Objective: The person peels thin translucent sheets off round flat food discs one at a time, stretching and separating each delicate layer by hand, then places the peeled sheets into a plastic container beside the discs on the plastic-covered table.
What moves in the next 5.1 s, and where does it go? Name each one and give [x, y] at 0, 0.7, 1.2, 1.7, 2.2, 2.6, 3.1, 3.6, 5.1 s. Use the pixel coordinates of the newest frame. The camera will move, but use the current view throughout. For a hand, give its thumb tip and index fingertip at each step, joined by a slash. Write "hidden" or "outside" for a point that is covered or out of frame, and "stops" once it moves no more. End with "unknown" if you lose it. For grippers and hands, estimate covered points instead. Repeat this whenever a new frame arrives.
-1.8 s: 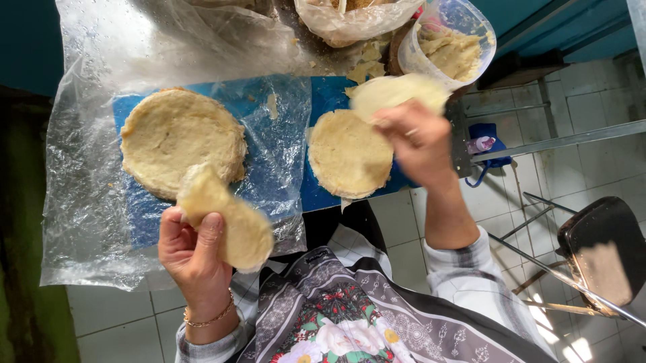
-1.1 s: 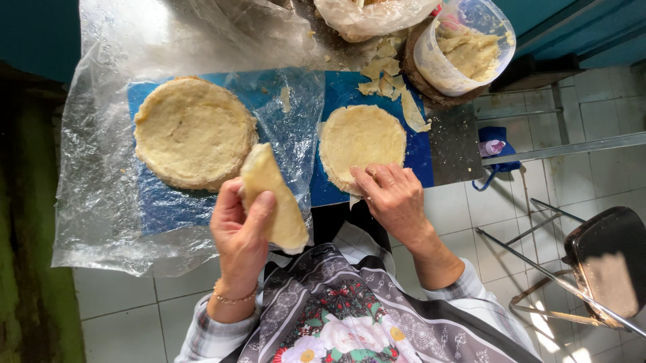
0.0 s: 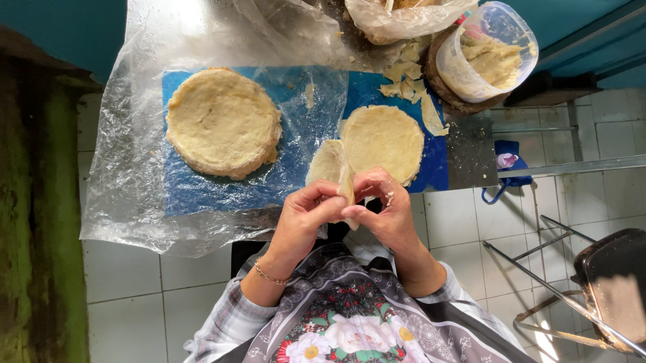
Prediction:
pale round dough sheet: [335, 178] [335, 195] [336, 202] [339, 198] [335, 206] [340, 223] [243, 207] [249, 203] [351, 183]
thin translucent dough sheet: hidden hidden hidden hidden [361, 194] [371, 209] [467, 153] [383, 142] [381, 141]
left hand: [340, 202]/[344, 196] [342, 189]/[334, 184] [327, 195]/[323, 178] [336, 193]/[333, 185] [336, 206]/[335, 198] [331, 199]/[334, 193] [229, 192]/[230, 189] [235, 190]/[238, 189] [309, 173]/[306, 155]
right hand: [349, 205]/[355, 190] [349, 212]/[352, 194] [360, 203]/[368, 191] [354, 189]/[363, 176] [372, 191]/[363, 175] [381, 190]/[383, 187] [483, 140]/[481, 137] [380, 179]/[376, 164] [392, 171]/[392, 164]

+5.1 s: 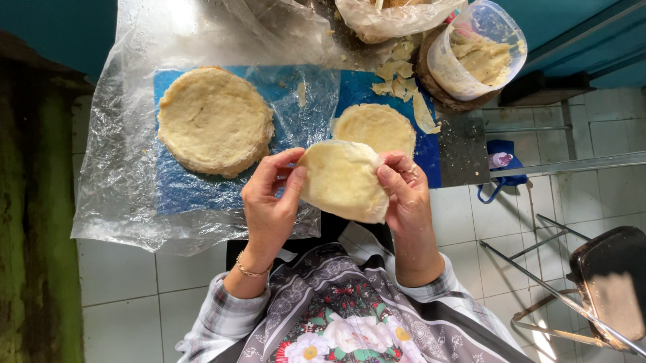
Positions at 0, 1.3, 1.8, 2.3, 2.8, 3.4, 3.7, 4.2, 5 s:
pale round dough sheet: [343, 180] [323, 168] [357, 211] [333, 175] [323, 171] [331, 207] [334, 204] [342, 198] [333, 170]
left hand: [301, 170]/[298, 153] [321, 184]/[311, 169] [333, 205]/[330, 196] [305, 178]/[315, 175] [292, 177]/[302, 167] [318, 190]/[316, 182] [318, 193]/[314, 187] [334, 189]/[338, 186] [314, 196]/[319, 194]
right hand: [384, 169]/[384, 162] [350, 195]/[351, 188] [355, 182]/[350, 184] [345, 150]/[350, 140] [342, 214]/[342, 196] [381, 210]/[356, 201] [364, 193]/[365, 183] [363, 181]/[358, 170] [322, 186]/[324, 181]

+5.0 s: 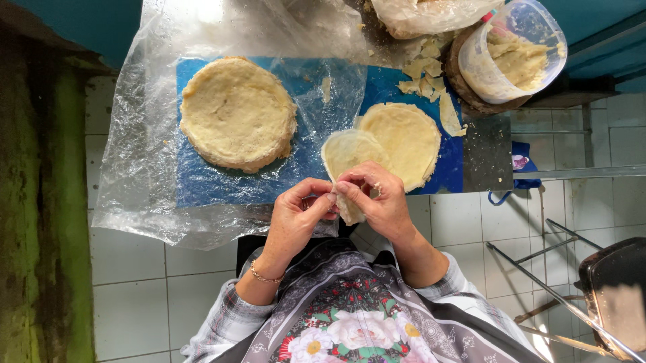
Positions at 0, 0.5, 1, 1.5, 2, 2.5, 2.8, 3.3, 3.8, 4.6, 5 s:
pale round dough sheet: [353, 169] [356, 171] [357, 182] [355, 194] [359, 194] [356, 195] [370, 204] [362, 200] [360, 195] [359, 208] [362, 202]
left hand: [332, 195]/[337, 193] [340, 191]/[337, 186] [346, 199]/[344, 192] [350, 192]/[349, 191] [344, 190]/[338, 188] [354, 203]/[350, 193] [374, 216]/[364, 193] [365, 211]/[350, 196] [371, 216]/[354, 198] [349, 202]/[349, 198] [366, 218]/[353, 204]
right hand: [341, 186]/[344, 181] [354, 190]/[355, 184] [366, 195]/[373, 189] [360, 199]/[375, 179] [365, 193]/[369, 185] [365, 202]/[367, 191] [375, 199]/[374, 189] [375, 199]/[377, 191] [376, 196]/[378, 189] [363, 208]/[369, 193] [370, 203]/[372, 195]

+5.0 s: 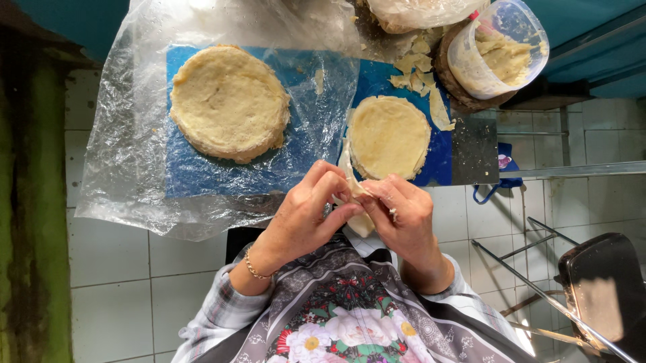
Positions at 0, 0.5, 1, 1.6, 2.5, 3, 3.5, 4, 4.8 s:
pale round dough sheet: [354, 192] [353, 188] [351, 194] [349, 195] [337, 206] [343, 185] [331, 202] [289, 184] [258, 187]
thin translucent dough sheet: hidden hidden hidden hidden [369, 203] [366, 189] [374, 202] [396, 175] [390, 133]
left hand: [358, 208]/[346, 193] [335, 186]/[337, 168] [344, 189]/[342, 165] [342, 188]/[339, 177] [336, 186]/[331, 184] [338, 186]/[335, 184] [314, 176]/[312, 181] [257, 172]/[259, 186] [247, 175]/[246, 183]
right hand: [362, 194]/[364, 185] [363, 198]/[367, 185] [360, 194]/[361, 190] [363, 195]/[365, 182] [383, 187]/[390, 180] [370, 195]/[374, 189] [397, 173]/[397, 172] [433, 156]/[427, 161] [394, 164]/[381, 147]

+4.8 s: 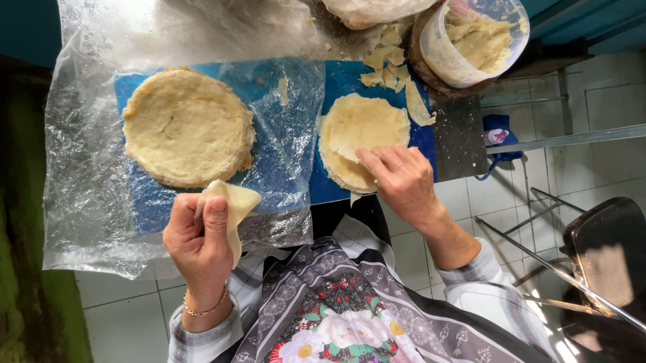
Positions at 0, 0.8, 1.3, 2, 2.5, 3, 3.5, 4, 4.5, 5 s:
pale round dough sheet: [230, 212] [370, 167] [360, 144] [369, 131] stops
thin translucent dough sheet: [364, 137] [368, 122] hidden hidden hidden hidden hidden hidden hidden hidden
layered round dough disc: [188, 127] [188, 127] [188, 127] [188, 127] [182, 121] [189, 112] [180, 102] outside [267, 152] [336, 154]
left hand: [217, 201]/[218, 208] [361, 160]/[355, 144] [338, 133]/[338, 100] [203, 177]/[176, 154] [186, 175]/[162, 160] [171, 174]/[148, 158] [214, 170]/[200, 153] [207, 168]/[196, 152] [205, 162]/[257, 127] [281, 194]/[304, 174]
right hand: [375, 166]/[359, 151] [389, 170]/[386, 160] [380, 120]/[382, 114] [279, 155]/[273, 144] [216, 168]/[210, 149] [218, 145]/[217, 139] [209, 126]/[208, 119] outside [318, 203]/[303, 186] [370, 146]/[386, 120]

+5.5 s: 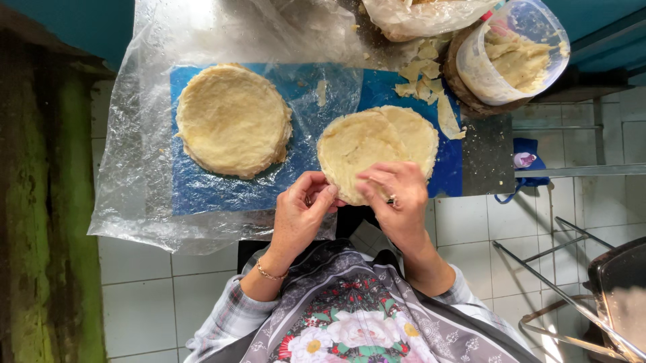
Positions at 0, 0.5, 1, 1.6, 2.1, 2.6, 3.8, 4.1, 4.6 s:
layered round dough disc: [361, 156] [362, 155] [363, 156] [381, 166] [365, 160] [303, 183] [308, 185] [351, 169] [339, 157]
thin translucent dough sheet: hidden hidden hidden hidden [384, 177] [391, 177] [393, 146] [398, 145] [398, 145]
left hand: [333, 188]/[334, 183] [336, 190]/[335, 183] [349, 188]/[340, 168] [357, 199]/[354, 162] [354, 186]/[357, 173] [266, 172]/[266, 165] [290, 173]/[290, 157] [334, 175]/[338, 150] [332, 192]/[333, 185]
right hand: [361, 183]/[365, 171] [350, 192]/[354, 185] [372, 171]/[369, 171] [392, 179]/[411, 178] [369, 184]/[378, 161] [423, 158]/[419, 152] [381, 190]/[386, 170] [340, 224]/[364, 190] [343, 209]/[353, 192]

